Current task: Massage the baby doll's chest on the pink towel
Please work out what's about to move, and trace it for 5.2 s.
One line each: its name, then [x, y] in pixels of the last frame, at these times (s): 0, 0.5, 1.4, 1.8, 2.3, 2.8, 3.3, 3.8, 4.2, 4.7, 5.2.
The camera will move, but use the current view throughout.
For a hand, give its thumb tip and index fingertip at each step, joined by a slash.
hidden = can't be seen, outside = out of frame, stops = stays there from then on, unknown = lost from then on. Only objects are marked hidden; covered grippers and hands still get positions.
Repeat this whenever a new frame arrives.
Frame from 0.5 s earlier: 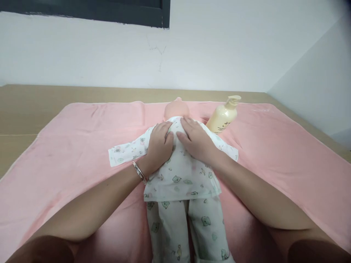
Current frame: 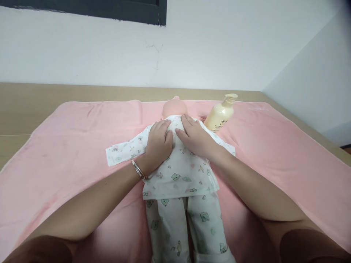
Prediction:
left hand: [169, 131]/[173, 123] [173, 134]/[171, 123] [176, 136]/[172, 124] [171, 132]/[170, 123] [172, 136]/[174, 133] [171, 133]/[170, 126] [171, 132]/[171, 124] [171, 131]/[171, 124] [170, 131]/[170, 124] [173, 135]/[172, 125] [173, 134]/[176, 125]
right hand: [177, 130]/[180, 118] [179, 128]/[179, 117] [180, 129]/[181, 124] [179, 136]/[180, 124] [179, 138]/[179, 126] [178, 140]/[177, 127] [179, 134]/[177, 123] [179, 134]/[178, 122] [179, 134]/[178, 122] [179, 135]/[180, 121] [178, 139]/[177, 125]

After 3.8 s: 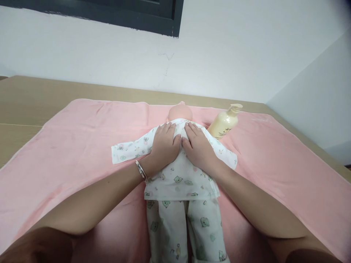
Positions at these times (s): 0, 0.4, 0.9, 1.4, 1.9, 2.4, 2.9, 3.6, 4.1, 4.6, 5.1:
left hand: [176, 134]/[177, 127] [176, 134]/[176, 127] [178, 138]/[178, 128] [178, 137]/[181, 129] [180, 139]/[181, 130] [181, 140]/[181, 129] [182, 140]/[181, 131] [180, 140]/[178, 129] [175, 136]/[175, 128] stops

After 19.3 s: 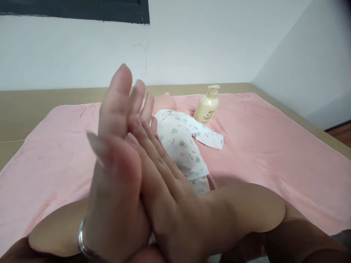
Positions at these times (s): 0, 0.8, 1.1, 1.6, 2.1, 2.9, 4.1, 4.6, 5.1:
baby doll in white patterned pajamas: [177, 156] [171, 162] stops
left hand: [110, 116]/[119, 66] [159, 127]/[159, 116] [158, 128]/[159, 118] [156, 128]/[159, 119] [158, 129]/[161, 120] [165, 135]/[161, 121] [158, 127]/[156, 119] [161, 130]/[158, 120] [162, 131]/[162, 120]
right hand: [111, 208]/[108, 150] [165, 126]/[168, 114] [166, 136]/[162, 123] [163, 140]/[158, 127] [163, 140]/[158, 126] [171, 125]/[169, 115] [164, 138]/[164, 122] [168, 126]/[170, 113] [169, 131]/[171, 118]

